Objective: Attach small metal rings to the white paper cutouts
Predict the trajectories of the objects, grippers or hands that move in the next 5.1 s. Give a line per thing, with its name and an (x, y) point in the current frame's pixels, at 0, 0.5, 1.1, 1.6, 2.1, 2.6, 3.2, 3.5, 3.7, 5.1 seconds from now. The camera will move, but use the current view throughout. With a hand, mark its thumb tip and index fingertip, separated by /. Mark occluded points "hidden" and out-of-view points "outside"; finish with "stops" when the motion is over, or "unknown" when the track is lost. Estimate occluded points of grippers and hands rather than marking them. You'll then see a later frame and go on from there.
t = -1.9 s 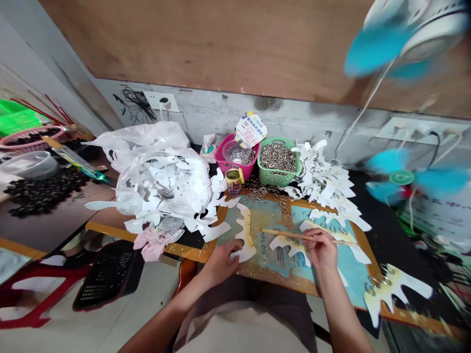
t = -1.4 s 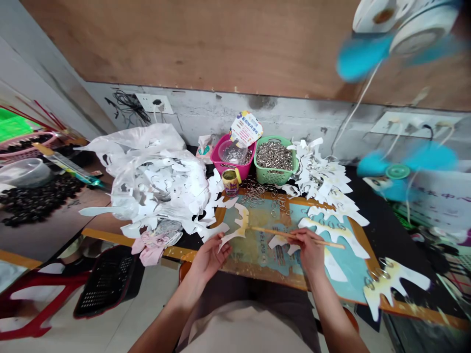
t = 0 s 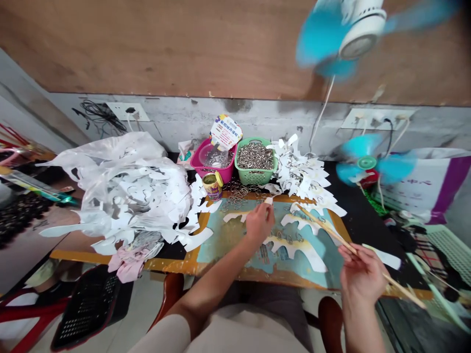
long wooden glue brush: (355, 252) (366, 259) (368, 257) (366, 255) (313, 229) (314, 231) (336, 238) (353, 243) (358, 246) (362, 253)
white notched paper cutout: (247, 214) (260, 215) (273, 211) (265, 212) stops
left hand: (270, 208)/(271, 210) (286, 221)/(286, 222) (267, 216)/(271, 217) (260, 199)/(265, 197) (265, 203)/(268, 206) (280, 233)/(283, 232) (281, 229)/(285, 228) (267, 204)/(267, 206) (263, 201)/(265, 204) (263, 205)/(267, 197)
right hand: (359, 255)/(356, 249) (369, 261)/(367, 255) (371, 260)/(370, 253) (365, 255)/(364, 249) (311, 227)/(309, 226) (307, 229)/(304, 226) unknown

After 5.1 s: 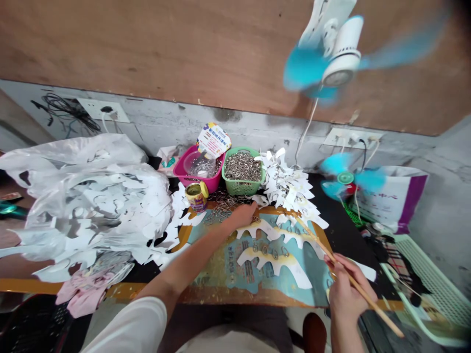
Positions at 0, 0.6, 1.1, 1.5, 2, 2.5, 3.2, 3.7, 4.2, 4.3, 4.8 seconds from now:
long wooden glue brush: (344, 272) (341, 272) (337, 269) (337, 270) (336, 269) (337, 270) (331, 268) (334, 270) (337, 273) stops
left hand: (250, 217)/(254, 209) (247, 215)/(253, 209) (237, 220)/(243, 223) (240, 221)/(246, 223) (239, 220)/(243, 223) (239, 221)/(246, 221) (224, 218)/(230, 214) (228, 215)/(235, 212) (249, 218)/(255, 214) (248, 218)/(255, 211) (254, 211)/(255, 208)
right hand: (338, 261)/(337, 259) (334, 260)/(333, 257) (328, 258)/(328, 255) (329, 259)/(329, 255) (328, 258)/(328, 254) (329, 259)/(329, 255) (322, 257)/(322, 253) (325, 259)/(324, 255) (328, 261)/(328, 258) stops

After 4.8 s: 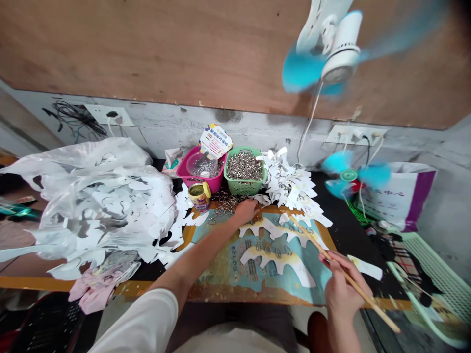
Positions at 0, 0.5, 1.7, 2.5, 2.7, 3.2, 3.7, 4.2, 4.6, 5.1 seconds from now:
long wooden glue brush: (341, 271) (332, 266) (267, 202) (201, 180) (201, 186) (197, 200) (217, 177) (209, 176) (247, 192) (268, 211)
white notched paper cutout: (177, 255) (177, 255) (177, 255) (177, 255) (177, 255) (177, 255) (184, 254) (184, 254) (173, 238) (187, 243)
left hand: (257, 210)/(257, 207) (233, 217)/(236, 219) (233, 223)/(239, 216) (180, 274)/(186, 265) (190, 273)/(196, 265) (199, 276)/(204, 269) (181, 268)/(184, 259) (180, 265)/(192, 248) (173, 233)/(178, 231) (189, 262)/(194, 258)
right hand: (332, 259)/(332, 256) (325, 256)/(325, 251) (260, 198)/(259, 195) (192, 176)/(198, 184) (195, 186)/(193, 187) (200, 206)/(193, 205) (210, 168)/(213, 181) (204, 167)/(208, 181) (255, 176)/(254, 186) (288, 203)/(279, 209)

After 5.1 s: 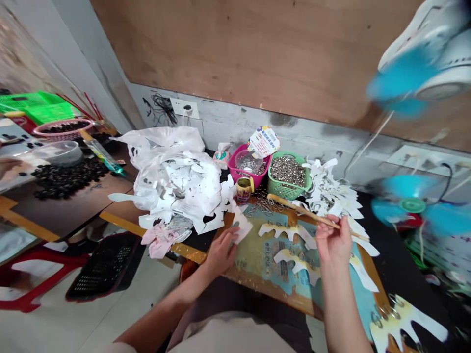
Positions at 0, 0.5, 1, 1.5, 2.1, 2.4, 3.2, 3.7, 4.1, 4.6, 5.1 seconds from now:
long wooden glue brush: (316, 217) (286, 240) (267, 261) (261, 279) (272, 295) (344, 298) (279, 223) (278, 220) (280, 226) (278, 230) (275, 229)
white notched paper cutout: (241, 224) (238, 242) (241, 250) (241, 250) (242, 250) (242, 246) (236, 243) stops
left hand: (234, 242)/(239, 239) (241, 285)/(242, 268) (240, 263)/(241, 250) (241, 264)/(241, 252) (241, 264)/(241, 251) (241, 264)/(241, 251) (235, 267)/(238, 256) stops
right hand: (343, 214)/(330, 217) (294, 233)/(285, 236) (265, 259)/(264, 251) (264, 291)/(254, 279) (284, 319)/(265, 308) (332, 297)/(324, 283) (280, 220)/(278, 222) (279, 218)/(277, 221) (278, 220)/(276, 223) (276, 224)/(274, 228) (277, 224)/(275, 228)

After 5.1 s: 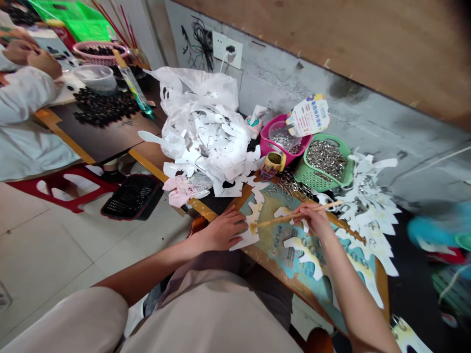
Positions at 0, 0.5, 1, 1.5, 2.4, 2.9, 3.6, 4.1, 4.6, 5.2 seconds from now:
long wooden glue brush: (297, 216) (298, 220) (304, 228) (308, 233) (311, 237) (309, 226) (314, 224) (308, 212) (306, 211) (319, 144)
right hand: (301, 211)/(296, 215) (302, 216)/(297, 219) (308, 222)/(303, 226) (309, 226)/(304, 229) (314, 232)/(308, 233) (309, 224)/(304, 224) (318, 219)/(312, 220) (307, 209)/(303, 211) (306, 209)/(301, 210) (311, 137)/(312, 148)

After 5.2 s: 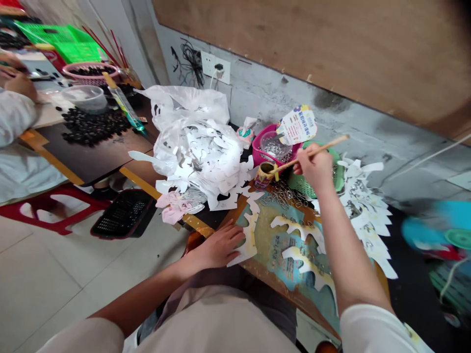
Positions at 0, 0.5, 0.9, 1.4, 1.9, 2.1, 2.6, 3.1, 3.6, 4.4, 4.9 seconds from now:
long wooden glue brush: (308, 156) (292, 157) (328, 162) (314, 219) (301, 226) (302, 231) (305, 222) (302, 226) (291, 241) (302, 222) (302, 159)
left hand: (239, 252)/(247, 242) (240, 252)/(248, 240) (243, 234)/(248, 229) (244, 227)/(250, 223) (244, 231)/(250, 226) (243, 231)/(249, 225) (243, 231)/(250, 224) (244, 231)/(250, 220) (244, 231)/(251, 216) stops
right hand: (299, 150)/(301, 159) (281, 155)/(285, 163) (320, 154)/(322, 164) (317, 214)/(318, 209) (299, 226)/(296, 225) (299, 227)/(296, 226) (302, 221)/(299, 219) (298, 223)/(293, 221) (289, 242)/(283, 237) (293, 217)/(292, 217) (290, 159)/(291, 161)

